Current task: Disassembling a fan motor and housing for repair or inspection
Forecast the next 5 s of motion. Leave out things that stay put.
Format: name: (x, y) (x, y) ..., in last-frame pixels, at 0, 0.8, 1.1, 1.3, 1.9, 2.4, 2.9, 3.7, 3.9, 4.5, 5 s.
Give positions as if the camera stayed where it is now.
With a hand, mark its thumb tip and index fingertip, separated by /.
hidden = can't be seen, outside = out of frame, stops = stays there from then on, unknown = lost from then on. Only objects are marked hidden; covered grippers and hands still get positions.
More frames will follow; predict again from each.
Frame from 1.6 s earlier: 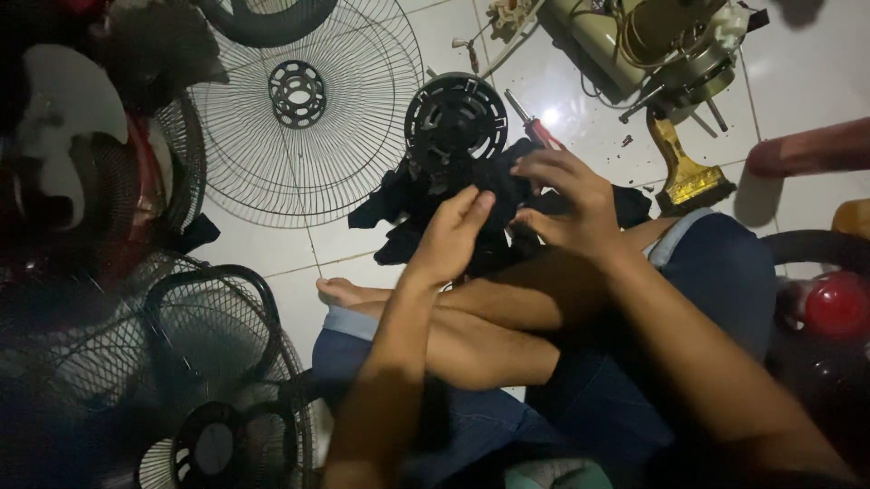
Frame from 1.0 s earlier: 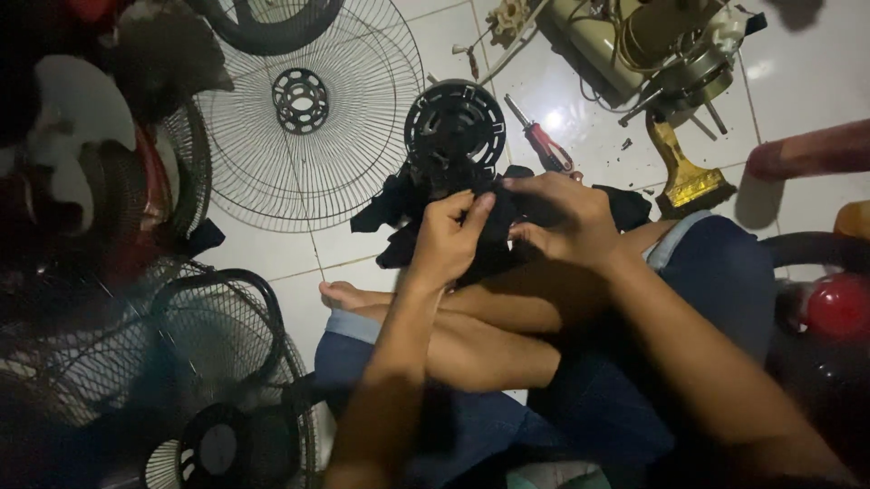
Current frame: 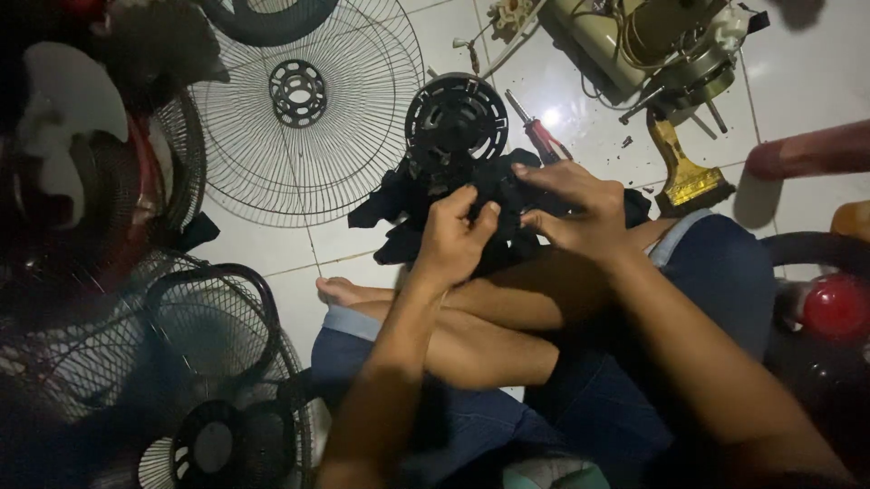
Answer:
black cleaning cloth: (498, 187) (498, 163) (496, 183) (497, 178) (486, 187) (498, 165) (500, 179) (488, 186) (491, 184) (485, 204) (488, 216)
black plastic ring nut: (530, 197) (523, 179) (526, 185) (524, 193) (527, 181) (536, 182) (531, 192) (537, 197) (537, 196) (525, 208) (514, 231)
left hand: (490, 207)/(482, 226) (504, 205)/(508, 200) (509, 197)/(511, 173) (478, 183)/(494, 175) (456, 173)/(459, 210) (504, 198)/(505, 180) (494, 212)/(499, 216) (469, 224)/(473, 224) (494, 215)/(492, 203) (493, 230)/(486, 230) (506, 254)/(495, 239)
right hand: (511, 214)/(517, 175) (516, 196)/(526, 146) (521, 191)/(512, 165) (507, 212)/(512, 168) (538, 176)/(538, 161) (531, 185)/(535, 167) (516, 199)/(522, 174) (535, 195)/(531, 179) (534, 194)/(536, 176) (517, 218)/(525, 200) (505, 243)/(509, 225)

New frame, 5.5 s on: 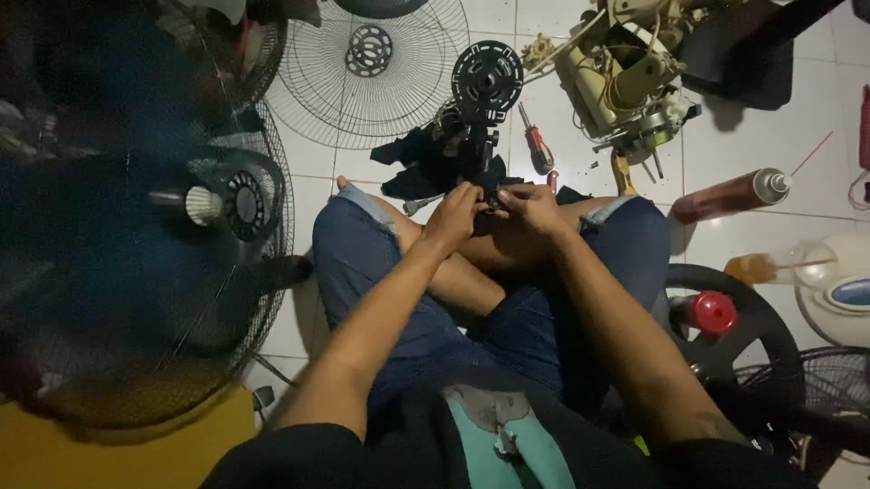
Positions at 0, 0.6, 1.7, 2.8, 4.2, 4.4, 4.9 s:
black cleaning cloth: (487, 186) (502, 201) (497, 237) (517, 252) (516, 252) (532, 244) (517, 242)
black plastic ring nut: (496, 202) (514, 216) (521, 272) (539, 293) (550, 302) (553, 296) (539, 300)
left hand: (485, 201)/(483, 197) (498, 219)/(491, 215) (498, 285)/(503, 251) (499, 290)/(500, 281) (516, 297)/(526, 279) (519, 290)/(538, 270) (505, 264)/(527, 260)
right hand: (492, 197)/(493, 193) (519, 225)/(519, 185) (536, 300)/(522, 241) (581, 263)/(506, 295) (579, 273)/(540, 319) (575, 270)/(543, 308) (541, 269)/(529, 314)

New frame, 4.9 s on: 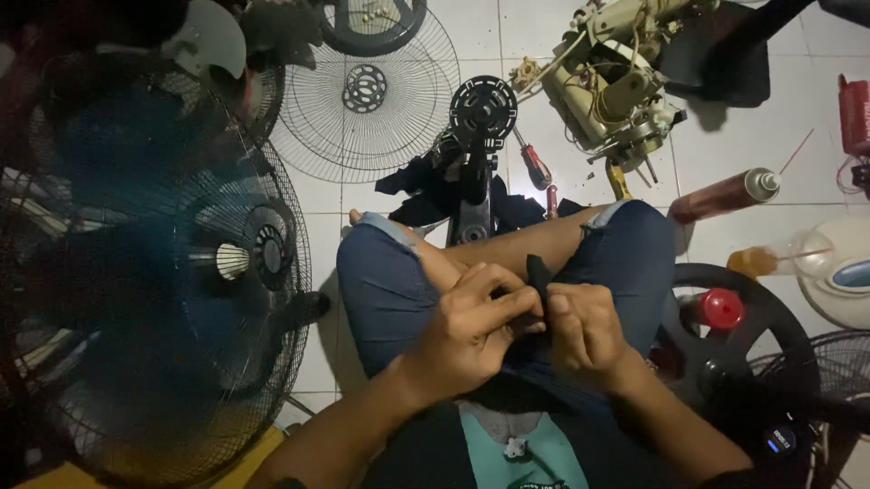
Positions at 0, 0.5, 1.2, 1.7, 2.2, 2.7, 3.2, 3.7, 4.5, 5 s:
black cleaning cloth: (536, 283) (506, 339) (531, 284) (525, 318) (507, 309) (498, 262) (500, 315) (495, 277) (490, 251) (479, 278)
black plastic ring nut: (558, 327) (546, 333) (542, 324) (541, 327) (540, 330) (514, 285) (510, 294) (494, 302) (509, 275) (499, 282)
left hand: (527, 303)/(547, 298) (513, 315)/(518, 313) (528, 315)/(533, 306) (518, 328)/(520, 338) (473, 340)/(521, 311) (504, 304)/(490, 268) (495, 297)/(510, 283) (484, 295)/(485, 280) (483, 272)/(490, 246) (500, 283)/(497, 256)
right hand: (556, 298)/(550, 339) (569, 305)/(541, 350) (559, 293)/(574, 331) (548, 296)/(563, 337) (556, 286)/(557, 341) (527, 294)/(521, 260) (524, 301)/(520, 273) (511, 310)/(505, 289) (487, 308)/(511, 239) (477, 301)/(484, 260)

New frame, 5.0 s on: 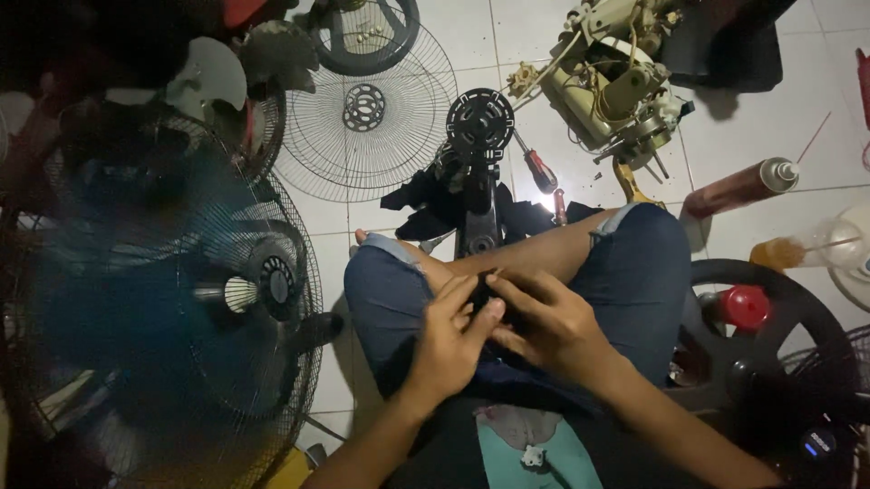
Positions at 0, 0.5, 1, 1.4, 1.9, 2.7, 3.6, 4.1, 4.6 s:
black cleaning cloth: (481, 296) (465, 314) (461, 286) (472, 270) (480, 271) (485, 276) (558, 267) (543, 268) (488, 219)
black plastic ring nut: (500, 302) (530, 268) (617, 195) (571, 175) (575, 177) (582, 181) stops
black and red fan body with motor: (480, 175) (480, 175) (480, 175) (480, 175) (480, 175) (476, 174) (482, 181) (464, 165) (453, 192)
left hand: (503, 302)/(498, 272) (418, 271)/(443, 259) (419, 307)/(386, 263) (459, 305)/(449, 269) (465, 277)/(459, 260) (472, 204)/(446, 189) (504, 184)/(479, 170) (472, 175)/(489, 165) (481, 211)/(476, 198)
right hand: (481, 321)/(484, 280) (508, 276)/(519, 247) (602, 184)/(601, 179) (568, 175)/(574, 170) (544, 172)/(558, 171) (482, 267)/(475, 257) (570, 252)/(553, 240) (553, 245)/(552, 232) (489, 231)/(490, 205)

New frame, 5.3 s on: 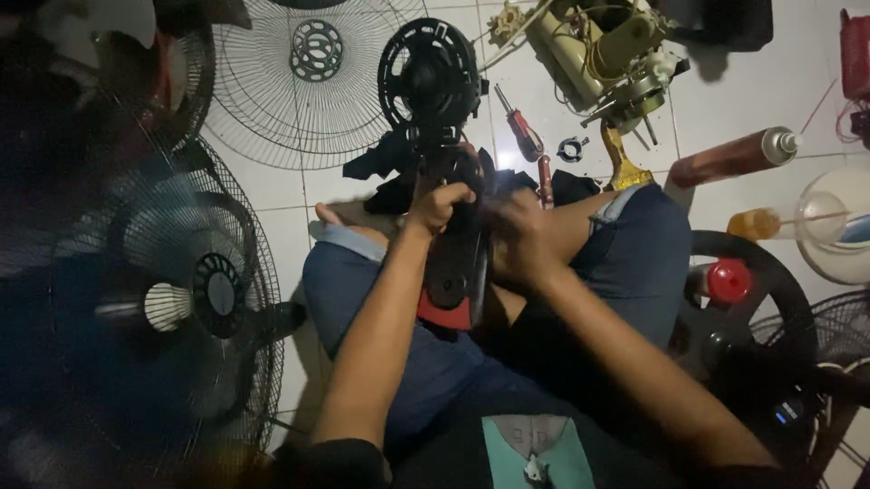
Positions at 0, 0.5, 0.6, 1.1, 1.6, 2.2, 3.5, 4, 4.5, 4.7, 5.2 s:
black cleaning cloth: (498, 206) (502, 195) (501, 197) (495, 203) (489, 261) (477, 317) (494, 250) (485, 293) (490, 328) (490, 330) (530, 333)
black and red fan body with motor: (443, 166) (452, 166) (449, 163) (444, 164) (449, 167) (458, 171) (449, 168) (453, 166) (462, 169) (464, 167) (444, 164)
left hand: (458, 203)/(475, 195) (478, 198)/(483, 154) (477, 191)/(483, 171) (469, 200)/(464, 196) (472, 205)/(477, 179) (491, 193)/(492, 161) (479, 184)/(473, 174) (474, 178)/(472, 167) (481, 185)/(480, 169) (482, 185)/(482, 172) (467, 183)/(470, 175)
right hand: (494, 226)/(486, 210) (506, 196)/(502, 187) (496, 230)/(492, 206) (506, 233)/(502, 191) (508, 280)/(497, 257) (479, 313)/(465, 309) (498, 255)/(487, 226) (493, 306)/(485, 278) (496, 315)/(483, 294) (494, 327)/(480, 302) (541, 317)/(532, 304)

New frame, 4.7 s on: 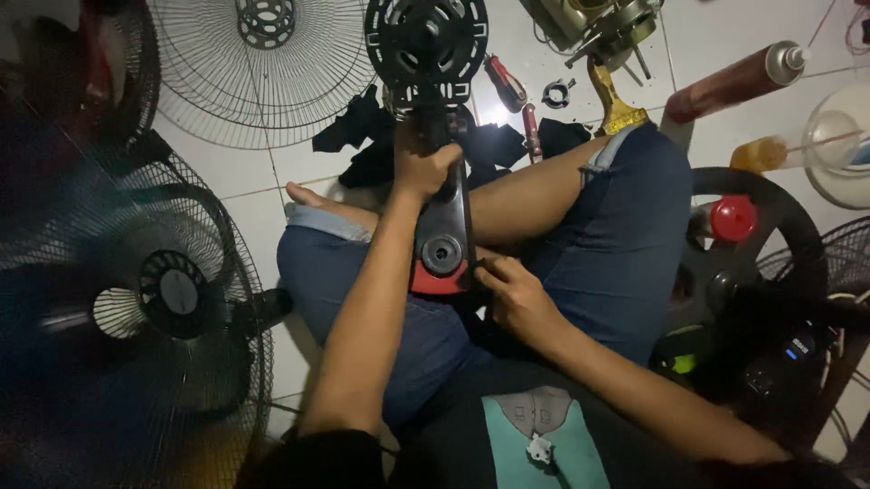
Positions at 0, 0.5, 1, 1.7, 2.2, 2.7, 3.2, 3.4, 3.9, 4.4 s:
black cleaning cloth: (484, 299) (525, 297) (511, 299) (479, 190) (486, 253) (455, 247) (472, 202) (432, 252) stops
black and red fan body with motor: (436, 128) (415, 126) (412, 127) (428, 138) (416, 131) (425, 131) (441, 131) stops
left hand: (460, 145)/(458, 130) (444, 145)/(446, 136) (440, 135)/(444, 132) (449, 148)/(444, 141) (441, 129)/(447, 144) (444, 128)/(440, 140) (459, 138)/(452, 147) (448, 141)/(442, 134) (453, 140)/(446, 140) (449, 141)/(448, 140)
right hand: (488, 295)/(470, 271) (536, 281)/(526, 267) (516, 270)/(499, 260) (465, 162)/(469, 154) (479, 256)/(478, 241) (479, 262)/(462, 249) (476, 224)/(469, 191) (436, 253)/(439, 247) (456, 263)/(447, 246) (445, 257)/(439, 255)

